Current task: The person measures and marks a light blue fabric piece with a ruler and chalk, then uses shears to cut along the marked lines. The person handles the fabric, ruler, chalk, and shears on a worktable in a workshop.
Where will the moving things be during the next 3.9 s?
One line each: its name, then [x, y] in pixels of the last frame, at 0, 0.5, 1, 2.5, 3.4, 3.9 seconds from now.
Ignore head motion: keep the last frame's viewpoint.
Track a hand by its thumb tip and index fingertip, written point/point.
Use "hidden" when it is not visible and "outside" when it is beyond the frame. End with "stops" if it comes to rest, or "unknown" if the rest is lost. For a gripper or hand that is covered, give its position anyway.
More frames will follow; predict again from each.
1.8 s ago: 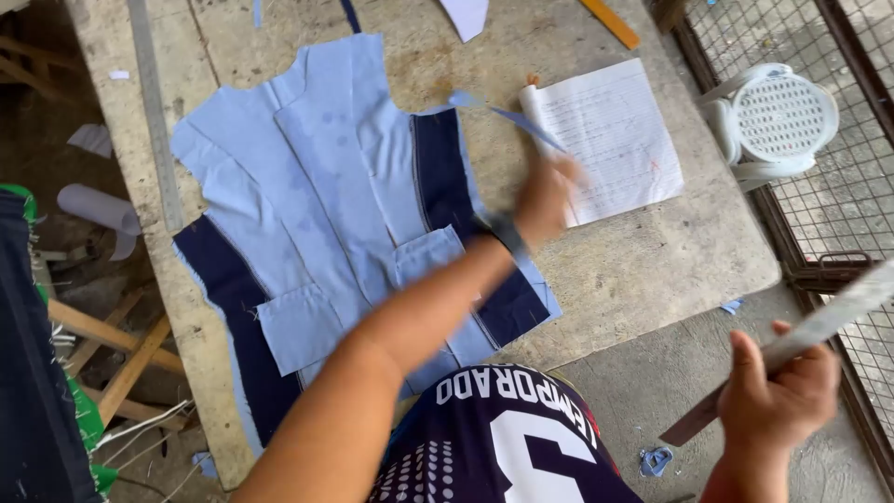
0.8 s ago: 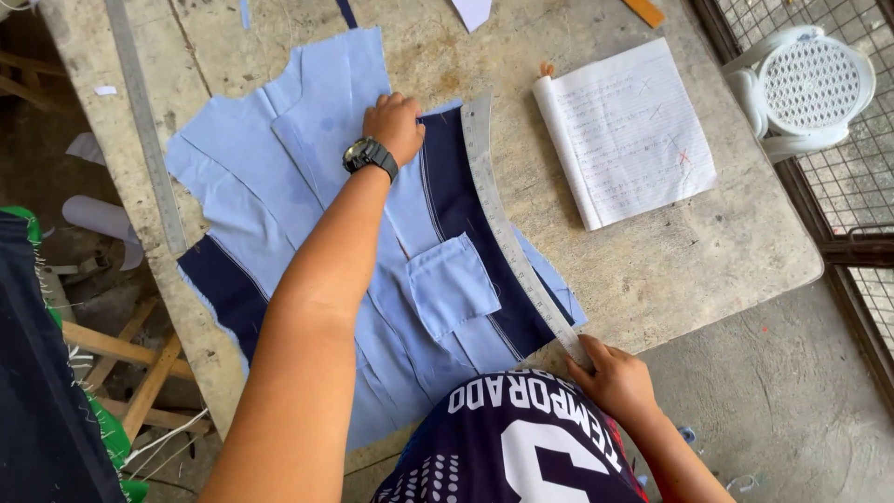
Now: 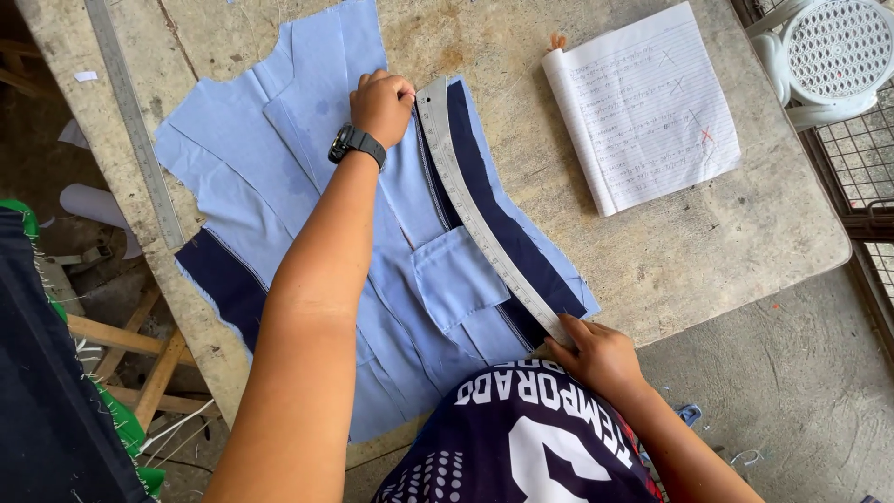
orange tailor's chalk: hidden hidden hidden hidden [581, 293] [506, 230]
left hand: [406, 95]/[412, 103] [446, 167]/[432, 134] [462, 189]/[438, 133] [457, 182]/[441, 120] stops
right hand: [549, 343]/[561, 319] [533, 328]/[546, 304] [535, 327]/[544, 301] [548, 342]/[556, 335] [584, 290]/[582, 271] [511, 234]/[501, 231]

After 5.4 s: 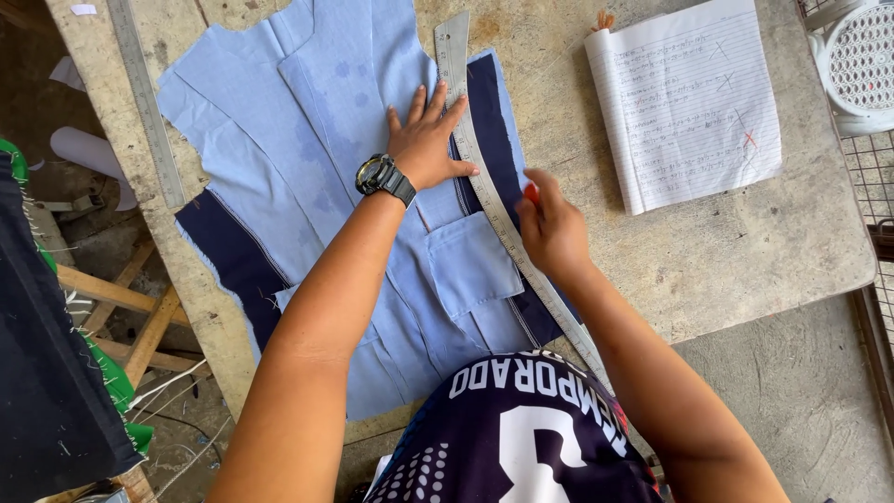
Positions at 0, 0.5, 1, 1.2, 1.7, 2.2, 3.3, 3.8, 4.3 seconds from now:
curved metal ruler: [503, 228] [494, 193] [541, 236] [560, 240] [518, 244] [512, 222] [505, 217] [500, 211] [500, 211]
orange tailor's chalk: [531, 193] [585, 285] [636, 311] [654, 326] [601, 315] [590, 303] [518, 191] [507, 183] [482, 61]
left hand: [479, 172]/[464, 96] [496, 236]/[470, 168] [484, 188]/[441, 136] [494, 171]/[456, 120] [480, 170]/[467, 126] [492, 165]/[474, 118] [497, 179]/[477, 118] stops
right hand: [526, 203]/[528, 176] [558, 314]/[573, 295] [602, 345]/[614, 323] [618, 353]/[630, 337] [566, 338]/[581, 324] [563, 330]/[578, 314] [522, 198]/[519, 192] [511, 189]/[515, 192] [487, 70]/[490, 69]

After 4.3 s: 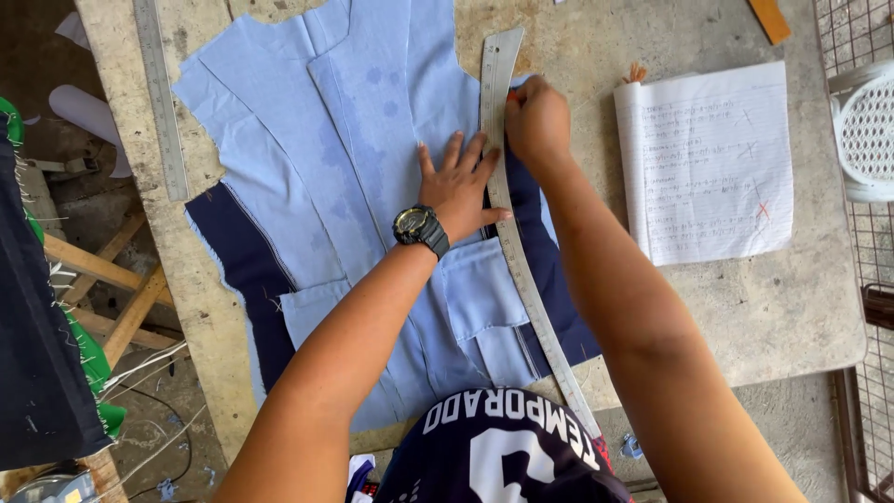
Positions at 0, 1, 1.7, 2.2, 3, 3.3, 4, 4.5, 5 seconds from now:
curved metal ruler: [511, 249] [518, 265] [590, 317] [562, 367] [579, 359] [574, 356] [577, 368] [571, 359] [566, 349]
orange tailor's chalk: [511, 95] hidden hidden outside hidden hidden [696, 398] [541, 244] [520, 220]
left hand: [511, 213]/[497, 150] [509, 219]/[497, 157] [581, 289]/[602, 302] [524, 322]/[494, 349] [550, 304]/[534, 261] [549, 306]/[532, 259] [551, 309]/[526, 258] [551, 310]/[520, 255] [549, 309]/[520, 251]
right hand: [515, 104]/[518, 103] [602, 368]/[593, 359] [596, 472]/[581, 468] outside outside outside [687, 396]/[694, 389] [543, 247]/[545, 242] [526, 228]/[527, 220]

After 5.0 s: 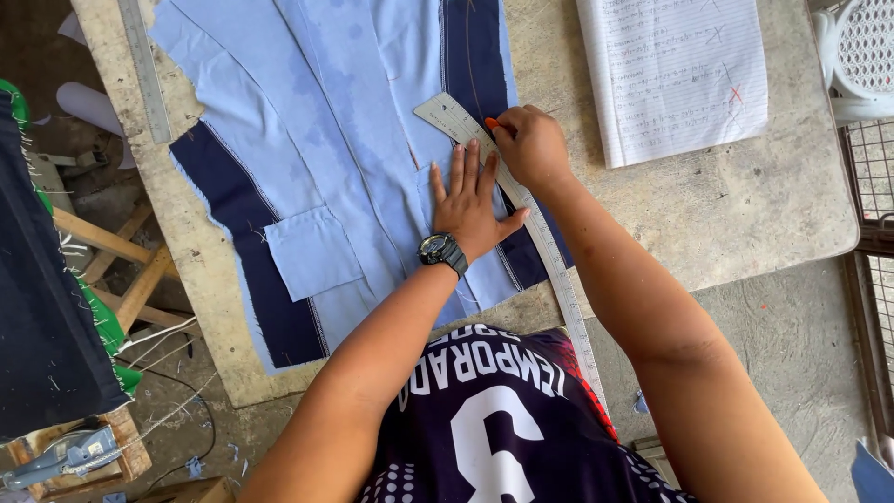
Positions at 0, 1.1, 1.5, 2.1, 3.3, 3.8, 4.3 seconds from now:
curved metal ruler: [546, 249] [546, 248] [547, 253] [551, 251] [284, 257] [284, 266] [273, 248]
left hand: [526, 211]/[493, 153] [526, 210]/[490, 151] [528, 211]/[490, 151] [523, 207]/[484, 146] [237, 222]/[212, 189] [150, 163]/[122, 127] [205, 222]/[189, 172]
right hand: [498, 130]/[499, 123] [490, 130]/[487, 117] [546, 210]/[545, 208] [573, 365]/[588, 372] [309, 356]/[326, 367] [301, 380]/[314, 405] [283, 353]/[308, 366]

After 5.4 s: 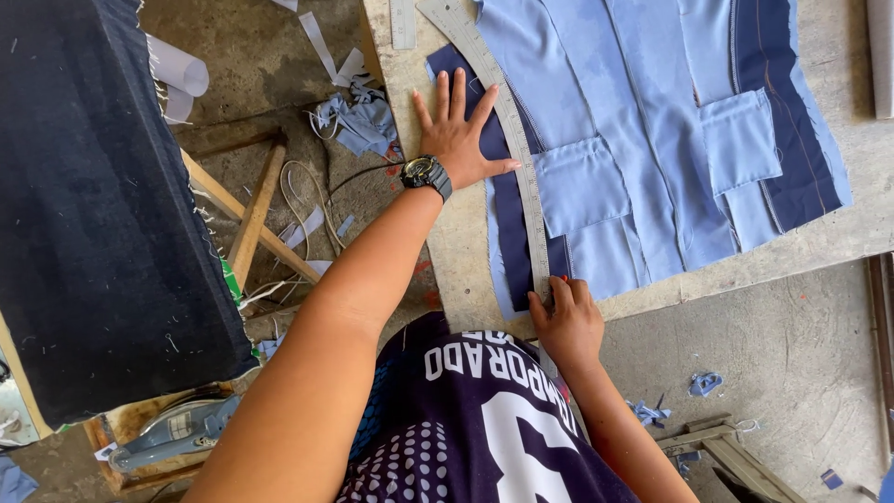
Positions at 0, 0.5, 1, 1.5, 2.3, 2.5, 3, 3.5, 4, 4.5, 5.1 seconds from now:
curved metal ruler: [525, 175] [525, 185] [521, 175] [517, 170] [513, 157] [515, 159] [514, 156] [519, 162] [520, 178] [550, 235] [527, 217]
orange tailor's chalk: hidden hidden [514, 117] [484, 77] [497, 89] [496, 85] [482, 77] hidden hidden hidden hidden
left hand: [519, 165]/[496, 84] [524, 177]/[502, 116] [521, 177]/[502, 115] [519, 176]/[499, 114] [502, 149]/[494, 105] [470, 94]/[478, 66] [470, 97]/[474, 69] [471, 97]/[478, 73] [507, 111]/[463, 74] [556, 270]/[552, 248] [490, 176]/[492, 158]
right hand: [533, 296]/[552, 283] [551, 279]/[552, 272] [515, 124]/[517, 110] [485, 83]/[488, 80] [502, 93]/[513, 100] [500, 88]/[511, 95] [488, 77]/[496, 81] [553, 264]/[560, 274] [530, 366]/[532, 372] [562, 394]/[575, 393] [546, 371]/[562, 371]

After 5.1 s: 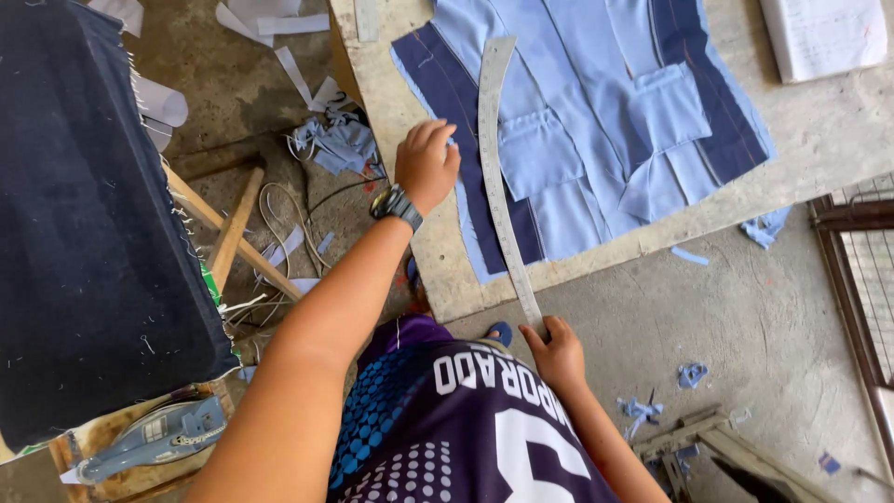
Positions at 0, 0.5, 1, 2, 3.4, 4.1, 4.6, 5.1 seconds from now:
curved metal ruler: [493, 189] [493, 186] [496, 191] [500, 207] [496, 190] [454, 104] outside outside
orange tailor's chalk: hidden hidden [501, 170] [483, 128] hidden hidden hidden [647, 436]
left hand: [453, 143]/[454, 128] [466, 128]/[484, 117] [466, 128]/[484, 113] [466, 128]/[483, 113] [466, 125]/[480, 113] [389, 203]/[382, 174] [349, 236]/[344, 220] [495, 207]/[499, 181]
right hand: [524, 332]/[540, 334] [526, 333]/[547, 349] [500, 178]/[510, 165] [483, 135]/[487, 129] [554, 325]/[539, 321] [471, 240]/[487, 244] [404, 91]/[406, 107] [647, 434]/[655, 434]

